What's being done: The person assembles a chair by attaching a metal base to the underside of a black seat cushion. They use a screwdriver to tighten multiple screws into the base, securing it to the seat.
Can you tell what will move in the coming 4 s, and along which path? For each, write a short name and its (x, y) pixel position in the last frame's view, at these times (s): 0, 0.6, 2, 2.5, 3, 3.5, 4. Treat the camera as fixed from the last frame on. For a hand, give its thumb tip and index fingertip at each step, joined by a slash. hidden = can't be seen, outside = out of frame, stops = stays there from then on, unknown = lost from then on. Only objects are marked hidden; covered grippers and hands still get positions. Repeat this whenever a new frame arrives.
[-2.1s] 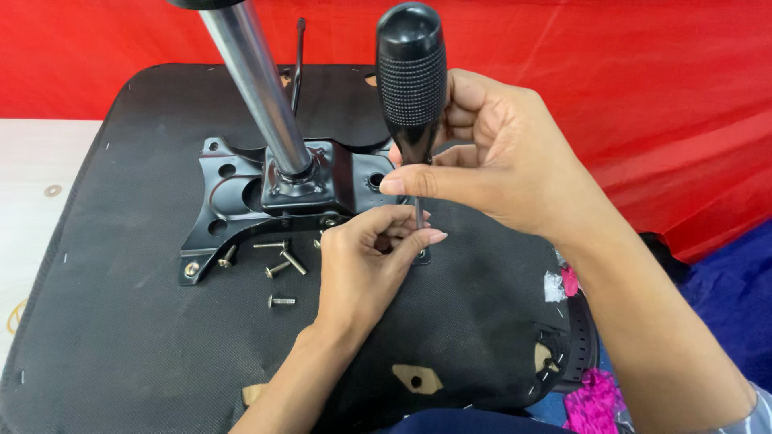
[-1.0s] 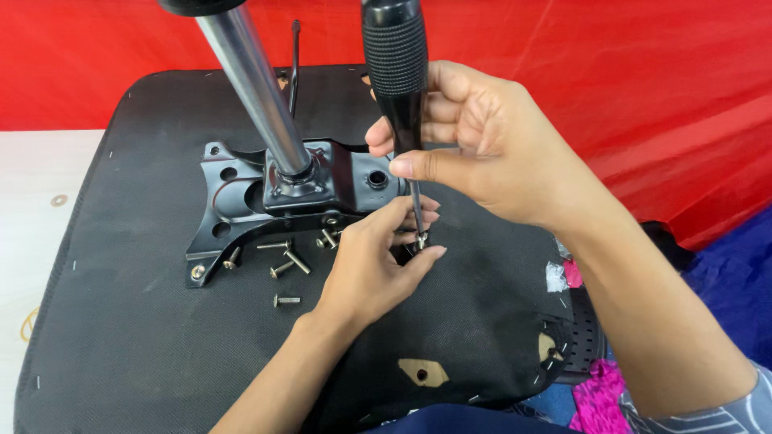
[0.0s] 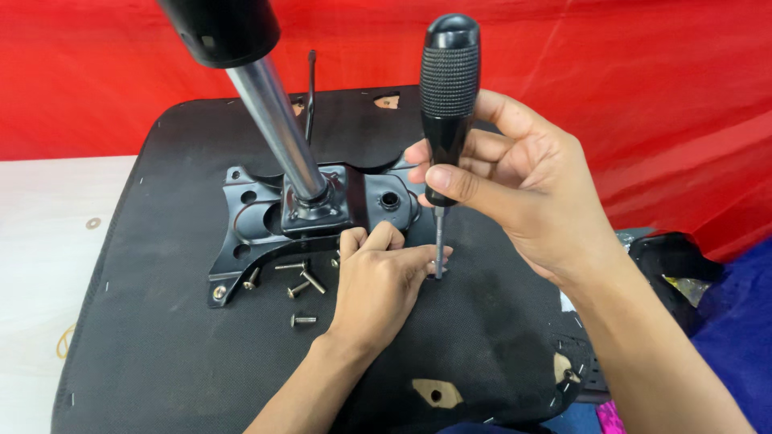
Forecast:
black-handled screwdriver: (446, 130) (489, 129) (522, 134) (532, 133) (502, 142) (460, 137) (466, 138)
left hand: (435, 269)/(443, 257) (443, 269)/(439, 261) (428, 262)/(451, 238) (426, 262)/(437, 217) (426, 262)/(431, 209) (425, 262)/(435, 240) (428, 263)/(453, 232)
right hand: (436, 176)/(438, 97) (470, 165)/(474, 101) (499, 155)/(515, 110) (511, 149)/(525, 99) (479, 170)/(484, 109) (445, 187)/(442, 125) (450, 174)/(434, 130)

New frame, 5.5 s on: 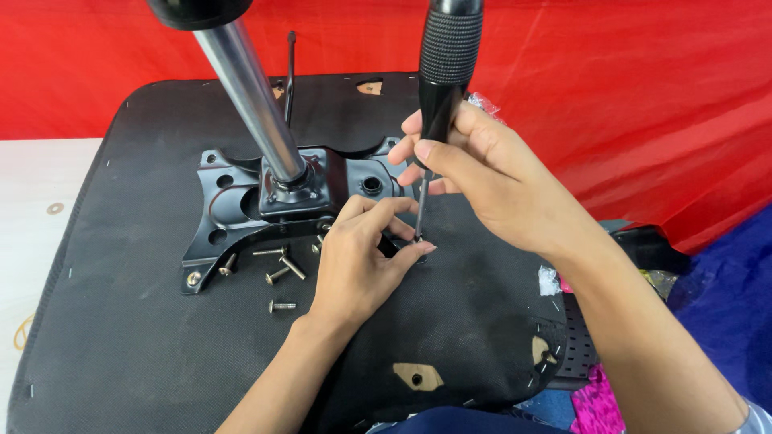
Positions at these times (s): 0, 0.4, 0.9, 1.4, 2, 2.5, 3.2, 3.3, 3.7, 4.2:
black-handled screwdriver: (439, 106) (405, 115) (416, 114) (381, 132) (378, 121) (383, 116) (415, 106) (411, 107) (413, 106) (419, 182)
left hand: (429, 249)/(417, 209) (428, 250)/(414, 208) (433, 254)/(414, 215) (426, 253)/(404, 232) (431, 254)/(404, 241) (428, 255)/(407, 223) (417, 246)/(422, 224) (418, 247)/(420, 227) (422, 248)/(418, 231) (421, 254)/(418, 212)
right hand: (425, 147)/(408, 133) (382, 170)/(383, 123) (386, 160)/(401, 124) (379, 188)/(372, 148) (377, 168)/(365, 148) (369, 158)/(359, 142) (406, 130)/(377, 141) (397, 142)/(379, 137) (415, 157)/(407, 96) (404, 223)/(435, 213)

